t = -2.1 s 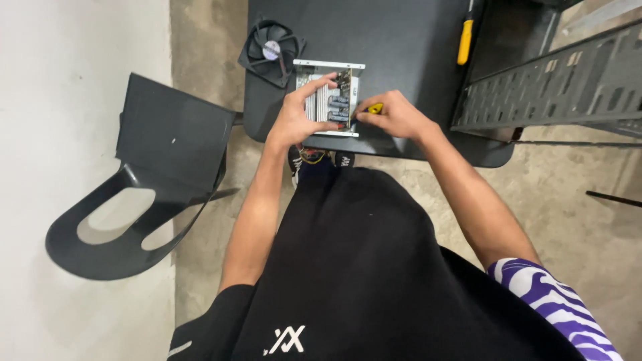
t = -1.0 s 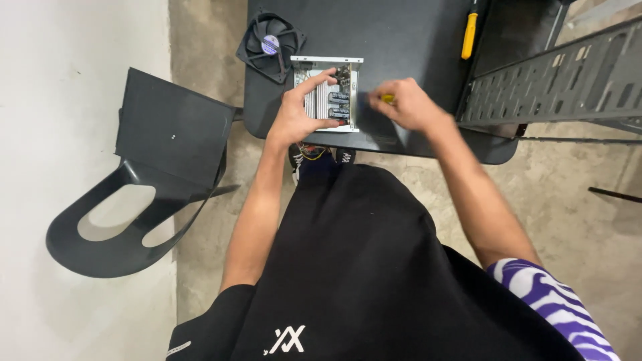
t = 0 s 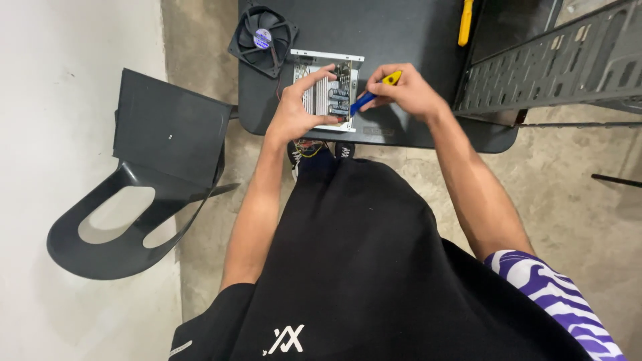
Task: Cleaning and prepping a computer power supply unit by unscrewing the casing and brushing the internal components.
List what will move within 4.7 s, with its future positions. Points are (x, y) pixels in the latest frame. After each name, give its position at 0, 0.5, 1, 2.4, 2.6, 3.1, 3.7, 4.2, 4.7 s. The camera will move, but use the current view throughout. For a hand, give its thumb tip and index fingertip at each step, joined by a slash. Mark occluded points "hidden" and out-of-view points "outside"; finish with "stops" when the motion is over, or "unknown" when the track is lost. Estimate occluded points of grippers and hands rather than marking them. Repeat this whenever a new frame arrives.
blue and yellow paintbrush: (365, 98) (372, 85) (366, 82) (370, 78) (368, 78) (360, 98) (416, 74) (419, 78) (419, 78)
left hand: (341, 123)/(336, 80) (340, 121)/(336, 79) (339, 123)/(336, 82) (342, 123)/(336, 76) (339, 122)/(336, 80) (342, 123)/(335, 77) (345, 125)/(342, 77) (344, 125)/(342, 79) (283, 94)/(279, 77)
right hand: (367, 87)/(368, 91) (371, 89)/(368, 85) (361, 84)/(355, 78) (371, 88)/(367, 83) (371, 87)/(363, 79) (353, 102)/(346, 100) (414, 89)/(404, 85) (348, 94)/(350, 79) (353, 99)/(351, 91)

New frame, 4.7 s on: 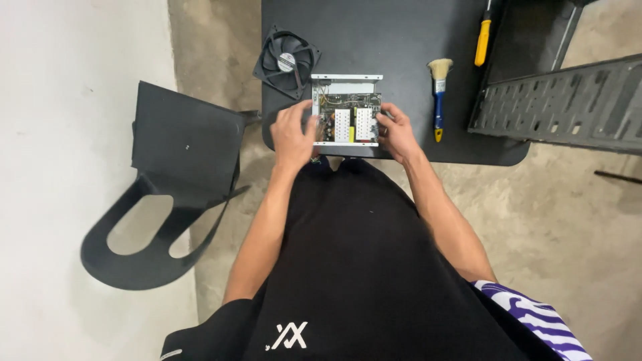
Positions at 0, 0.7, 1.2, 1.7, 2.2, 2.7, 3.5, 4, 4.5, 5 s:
left hand: (316, 118)/(312, 101) (321, 112)/(320, 102) (326, 113)/(320, 102) (325, 111)/(315, 100) (327, 110)/(317, 99) (326, 109)/(318, 99) (327, 110)/(316, 98) (327, 111)/(316, 98) (328, 109)/(319, 89) (330, 110)/(321, 90)
right hand: (378, 116)/(375, 108) (379, 103)/(382, 106) (365, 116)/(380, 104) (364, 111)/(374, 104) stops

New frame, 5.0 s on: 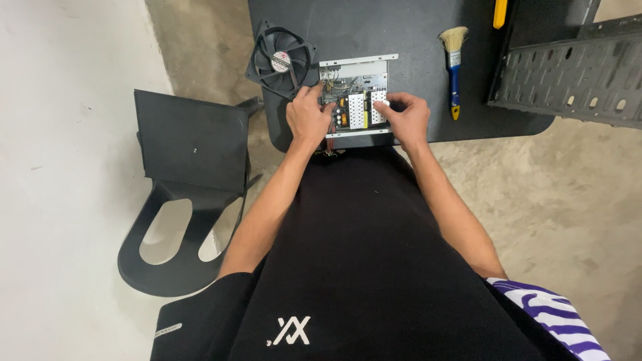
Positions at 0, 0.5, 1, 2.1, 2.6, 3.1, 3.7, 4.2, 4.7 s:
yellow-handled screwdriver: (500, 13) (500, 13) (500, 13) (490, 29) (461, 98) (487, 51) (344, 100) (337, 102) (320, 124)
small silver screw: hidden hidden hidden hidden hidden (401, 1) (318, 42) (305, 75) hidden
left hand: (334, 104)/(322, 84) (336, 101)/(323, 88) (281, 19)/(281, 13) outside outside outside (311, 40)/(317, 36) (302, 73)/(303, 68) (312, 91)/(311, 92)
right hand: (375, 102)/(388, 95) (379, 101)/(390, 93) (445, 93)/(454, 79) (477, 49)/(481, 45) (448, 114)/(452, 108) (482, 56)/(493, 45) (397, 79)/(399, 67) (390, 80)/(392, 73) (348, 95)/(354, 89)

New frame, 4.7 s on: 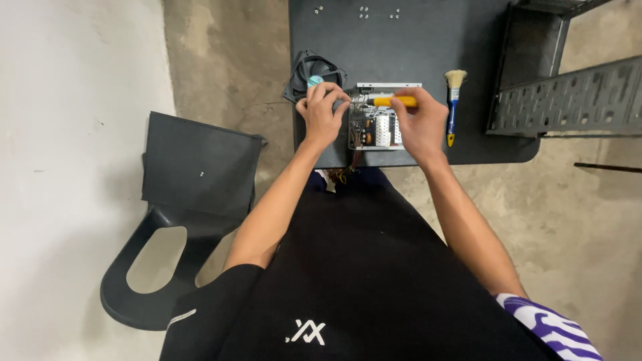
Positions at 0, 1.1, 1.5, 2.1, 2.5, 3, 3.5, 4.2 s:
yellow-handled screwdriver: (388, 101) (365, 92) (362, 95) (358, 99) (359, 100) hidden hidden hidden
left hand: (347, 103)/(347, 103) (342, 116)/(346, 104) (346, 117)/(347, 107) (347, 117)/(347, 108) (345, 117)/(349, 105) (348, 119)/(348, 103) (343, 108)/(349, 99) (343, 101)/(349, 103)
right hand: (391, 97)/(396, 92) (362, 91)/(367, 87) (371, 87)/(377, 87) (360, 87)/(368, 86) (354, 89)/(376, 95) (357, 96)/(355, 90) (358, 90)/(355, 87) (357, 98)/(348, 91)

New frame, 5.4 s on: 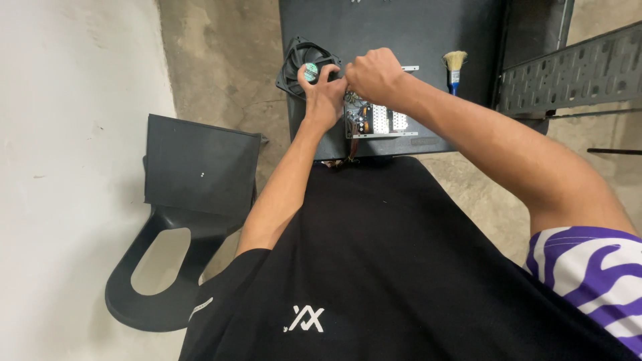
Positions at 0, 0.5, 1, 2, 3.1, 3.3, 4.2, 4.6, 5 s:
left hand: (334, 102)/(345, 90) (337, 102)/(344, 91) (345, 106)/(345, 91) (338, 108)/(345, 92) (340, 113)/(338, 103) (343, 109)/(349, 88) (348, 111)/(348, 83) (344, 112)/(341, 98) (338, 110)/(344, 90)
right hand: (349, 78)/(364, 81) (364, 75)/(372, 86) (356, 80)/(369, 88) (357, 90)/(359, 74) (364, 82)/(361, 89) (360, 79)/(364, 88) (357, 79)/(356, 85) (365, 85)/(363, 86) (360, 81)/(361, 86)

